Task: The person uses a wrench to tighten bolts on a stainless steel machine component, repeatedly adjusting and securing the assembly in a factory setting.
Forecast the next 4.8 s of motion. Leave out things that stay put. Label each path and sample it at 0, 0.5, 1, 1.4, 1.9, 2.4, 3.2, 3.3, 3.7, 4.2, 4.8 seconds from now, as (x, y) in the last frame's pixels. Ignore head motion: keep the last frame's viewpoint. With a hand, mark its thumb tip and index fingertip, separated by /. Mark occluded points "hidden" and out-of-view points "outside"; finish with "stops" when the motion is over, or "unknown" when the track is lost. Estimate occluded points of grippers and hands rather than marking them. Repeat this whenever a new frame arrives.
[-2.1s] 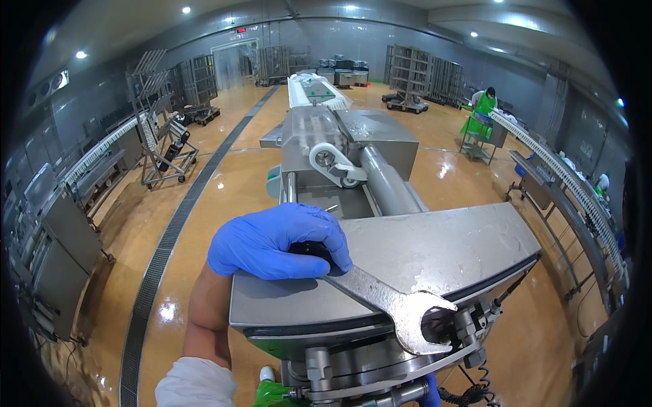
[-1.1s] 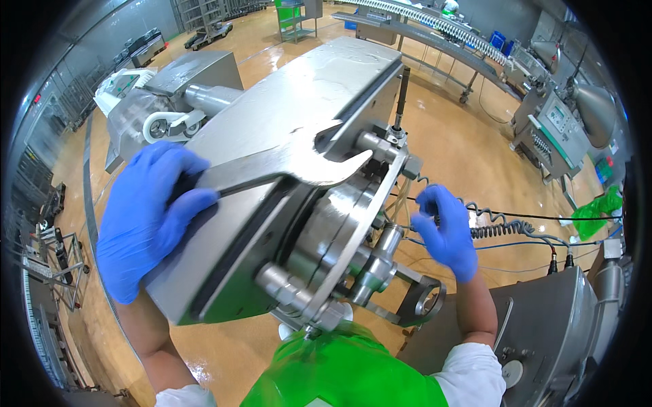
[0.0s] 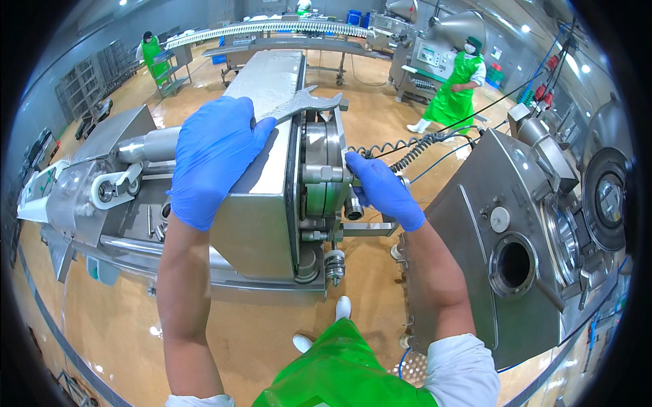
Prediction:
large double-ended steel wrench: (273, 115) (273, 122) (262, 181) (239, 173) (339, 216) (386, 257) (421, 211) (413, 187) (395, 112) (464, 146) (411, 102)
left hand: (270, 127)/(246, 129) (279, 143)/(254, 115) (202, 258)/(212, 225) (202, 255)/(199, 224) (301, 271)/(303, 239) (344, 289)/(348, 262) (284, 183)/(279, 151) (287, 183)/(281, 151) (292, 179)/(281, 153) (295, 186)/(284, 158) (278, 193)/(273, 165)
right hand: (345, 171)/(347, 177) (344, 160)/(351, 183) (339, 239)/(341, 235) (326, 227)/(322, 239) (331, 234)/(329, 236) (407, 225)/(376, 217) (469, 233)/(436, 221) (439, 175)/(417, 192) (383, 74)/(378, 96) (494, 106)/(486, 101) (416, 74)/(416, 70)

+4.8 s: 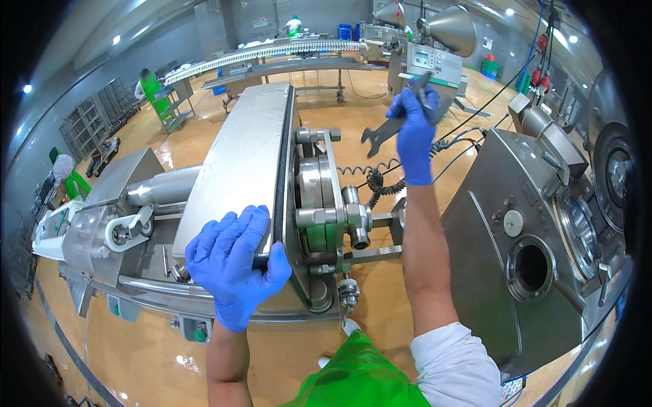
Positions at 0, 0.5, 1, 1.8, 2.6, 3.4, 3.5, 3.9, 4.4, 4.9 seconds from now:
large double-ended steel wrench: (401, 120) (349, 87) (330, 106) (357, 143) (389, 116) (352, 139) (355, 136) (423, 243) (376, 286) (377, 253)
left hand: (271, 242)/(262, 216) (280, 252)/(265, 223) (287, 275)/(267, 248) (290, 270)/(268, 246) (268, 258)/(249, 234) (276, 287)/(251, 259) (282, 273)/(258, 249) (270, 250)/(256, 222) (269, 253)/(253, 221) (282, 269)/(250, 242)
right hand: (401, 90)/(401, 84) (339, 59)/(338, 52) (314, 75)/(317, 80) (359, 145)/(363, 126) (406, 86)/(405, 85) (344, 142)/(344, 135) (351, 139)/(350, 133) (445, 233)/(465, 213) (377, 287)/(390, 273) (370, 238)/(380, 223)

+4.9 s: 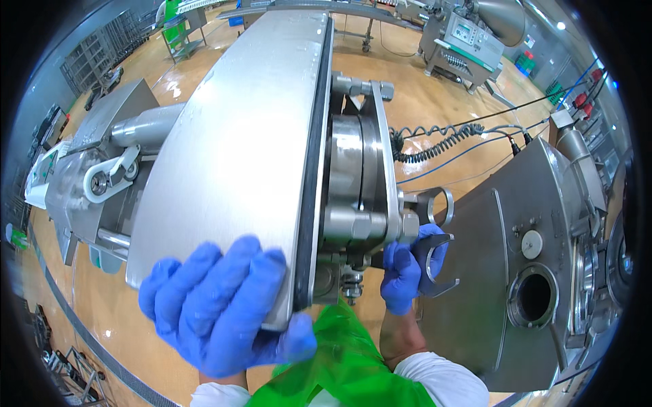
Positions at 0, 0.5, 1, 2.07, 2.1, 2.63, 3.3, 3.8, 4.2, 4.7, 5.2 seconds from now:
large double-ended steel wrench: (407, 260) (415, 172) (391, 306) (390, 314) (390, 314) (398, 153) (403, 276) (404, 160) (449, 254) (409, 257) (420, 161)
left hand: (305, 319)/(254, 260) (307, 309)/(277, 252) (288, 293)/(257, 238) (285, 280)/(266, 235) (284, 283)/(263, 236) (291, 281)/(275, 235) (291, 271)/(278, 235) (307, 305)/(279, 252) (298, 267)/(286, 227) (292, 291)/(262, 238) (301, 260)/(302, 234)
right hand: (404, 241)/(421, 225) (401, 153)/(399, 145) (387, 312)/(405, 309) (388, 319)/(405, 318) (383, 320)/(399, 320) (381, 153)/(381, 153) (397, 268)/(411, 253) (378, 153)/(378, 153) (453, 237)/(478, 220) (402, 250)/(418, 231) (403, 149)/(400, 144)

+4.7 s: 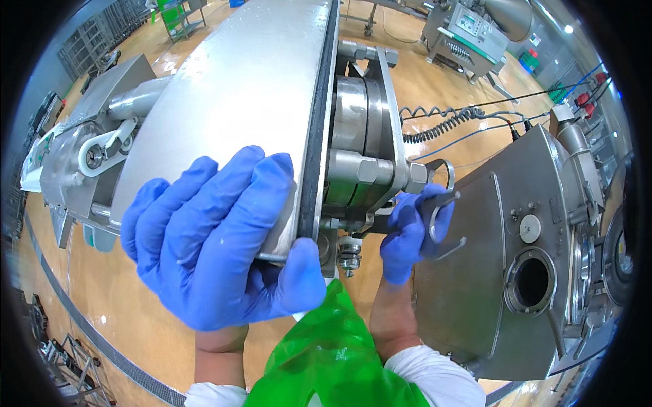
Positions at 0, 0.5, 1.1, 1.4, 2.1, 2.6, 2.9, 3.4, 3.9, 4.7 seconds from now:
large double-ended steel wrench: (410, 222) (418, 131) (403, 228) (412, 134) (398, 236) (386, 125) (446, 143) (403, 223) (406, 138) (516, 300)
left hand: (290, 230)/(258, 169) (301, 196)/(303, 160) (280, 233)/(259, 167) (280, 221)/(261, 164) (288, 209)/(279, 167) (275, 223)/(260, 167) (314, 198)/(297, 156) (289, 228)/(275, 173) (284, 212)/(278, 160) (502, 365)/(561, 290)
right hand: (402, 214)/(418, 195) (401, 119)/(398, 114) (398, 212)/(408, 188) (385, 122)/(381, 120) (394, 222)/(404, 205) (362, 119)/(361, 120) (435, 130)/(438, 115) (397, 212)/(407, 189) (394, 130)/(395, 123) (484, 246)/(531, 228)

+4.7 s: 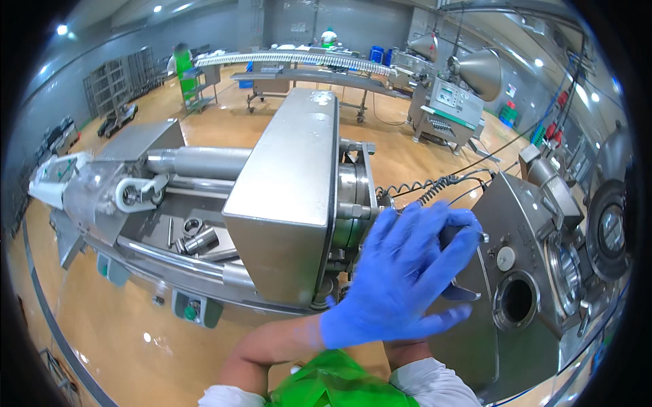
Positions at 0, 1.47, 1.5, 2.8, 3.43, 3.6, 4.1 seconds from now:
large double-ended steel wrench: (440, 254) (360, 151) (360, 151) (375, 117) (418, 275) (380, 286) (378, 276)
left hand: (458, 305)/(458, 232) (242, 183)/(231, 160) (242, 184)/(232, 161) (250, 182)/(249, 175) (267, 206)/(259, 188) (392, 334)/(397, 301) (402, 305)/(393, 274)
right hand: (413, 234)/(435, 215) (354, 150)/(357, 146) (352, 152)/(354, 148) (374, 100)/(376, 87) (425, 263)/(445, 255) (366, 287)/(381, 279) (355, 284)/(363, 275)

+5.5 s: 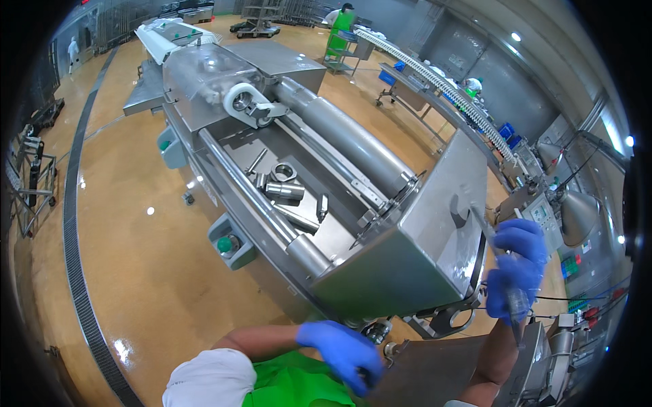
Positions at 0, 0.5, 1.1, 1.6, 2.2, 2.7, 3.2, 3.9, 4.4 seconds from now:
large double-ended steel wrench: (497, 254) (464, 262) (443, 234) stops
short steel bar: (322, 207) (335, 204) (361, 279) (397, 391) (424, 353) (503, 275) (487, 279) hidden hidden
left hand: (361, 393)/(364, 385) (340, 202)/(331, 206) (298, 165)/(295, 167) outside/(370, 390) (424, 362)/(425, 351) (409, 329)/(398, 312) (389, 318)/(387, 309) (383, 321)/(383, 314) (385, 329)/(387, 322)
right hand: (480, 273)/(492, 264) (441, 310)/(451, 259) (511, 387)/(536, 363) (475, 366)/(477, 346) (413, 369)/(424, 348) (487, 279)/(475, 284) (444, 298)/(447, 293) (429, 284)/(435, 280) (433, 288)/(439, 279)

